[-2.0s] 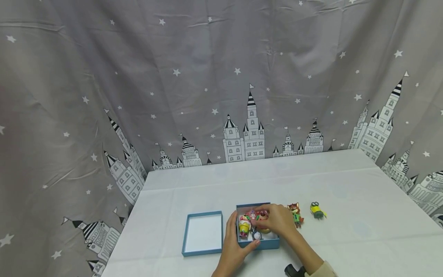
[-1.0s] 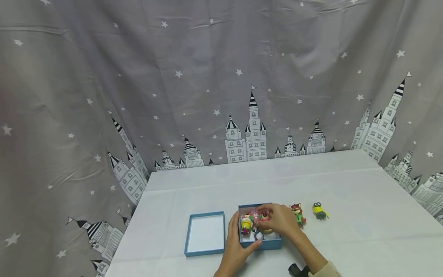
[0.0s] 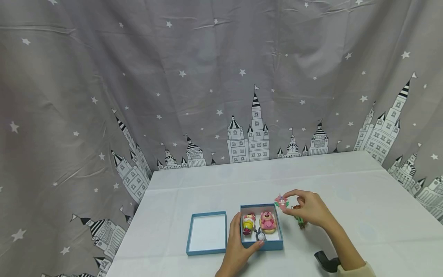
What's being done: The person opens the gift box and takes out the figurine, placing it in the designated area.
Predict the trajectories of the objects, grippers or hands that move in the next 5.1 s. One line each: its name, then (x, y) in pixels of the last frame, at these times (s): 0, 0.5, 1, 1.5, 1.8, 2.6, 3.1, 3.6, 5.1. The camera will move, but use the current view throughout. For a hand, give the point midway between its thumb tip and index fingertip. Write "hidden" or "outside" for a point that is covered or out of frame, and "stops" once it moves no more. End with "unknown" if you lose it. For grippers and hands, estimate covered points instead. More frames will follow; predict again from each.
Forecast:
small pink and green figurine: (282, 202) (312, 196) (338, 199) (343, 208) stops
right hand: (274, 204) (304, 198) (329, 199) (335, 207) (335, 208) (336, 210) (333, 198) (304, 190) (238, 221)

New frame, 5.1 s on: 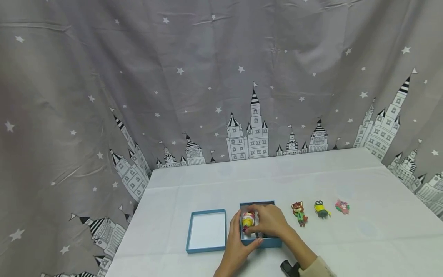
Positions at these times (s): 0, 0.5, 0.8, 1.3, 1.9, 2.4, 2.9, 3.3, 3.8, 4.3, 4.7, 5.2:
yellow figurine with pink and white head: (248, 221) (248, 221) (249, 221) (250, 222) (249, 221) (259, 207) (294, 206) (312, 218) (312, 238) (312, 246) stops
right hand: (238, 219) (239, 221) (239, 221) (240, 222) (239, 221) (251, 208) (284, 206) (303, 218) (303, 237) (302, 244) stops

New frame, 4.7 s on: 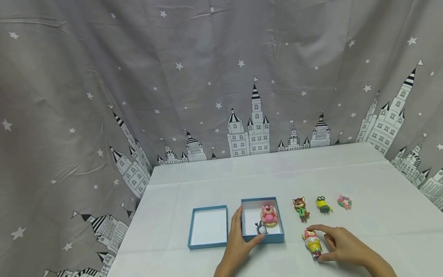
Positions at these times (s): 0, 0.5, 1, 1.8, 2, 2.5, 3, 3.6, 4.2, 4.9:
right hand: (303, 242) (303, 242) (302, 242) (294, 225) (286, 218) (261, 209) (260, 210) (258, 212) stops

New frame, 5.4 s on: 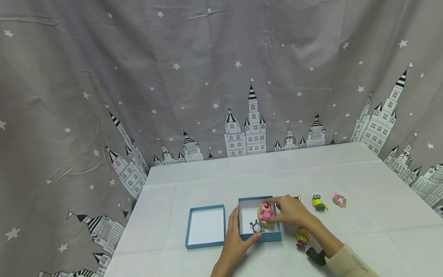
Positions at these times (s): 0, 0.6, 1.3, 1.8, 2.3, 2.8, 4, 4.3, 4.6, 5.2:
pink bear figurine on a cream base: (266, 213) (282, 197) (322, 208) (334, 226) (333, 230) stops
right hand: (256, 210) (273, 194) (314, 206) (325, 222) (323, 226) (322, 226) (269, 202) (252, 209) (246, 216) (245, 222)

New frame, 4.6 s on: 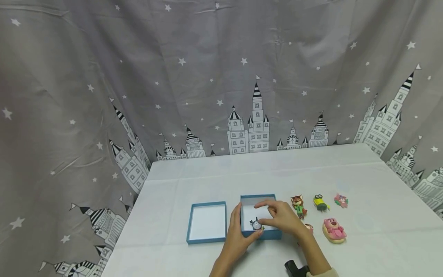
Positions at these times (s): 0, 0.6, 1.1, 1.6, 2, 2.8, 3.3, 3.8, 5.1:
right hand: (248, 213) (246, 220) stops

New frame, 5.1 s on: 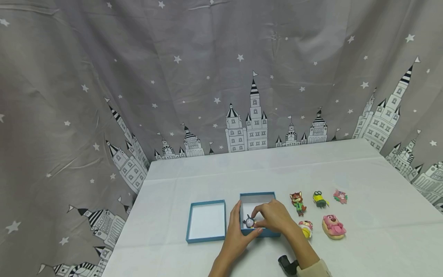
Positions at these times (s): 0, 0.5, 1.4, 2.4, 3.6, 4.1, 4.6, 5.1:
gray and white long-eared figurine: (249, 222) (250, 223) (249, 220) (250, 219) (251, 209) (279, 194) (337, 197) (355, 215)
right hand: (244, 221) (244, 222) (242, 219) (243, 219) (243, 210) (272, 196) (328, 199) (349, 213)

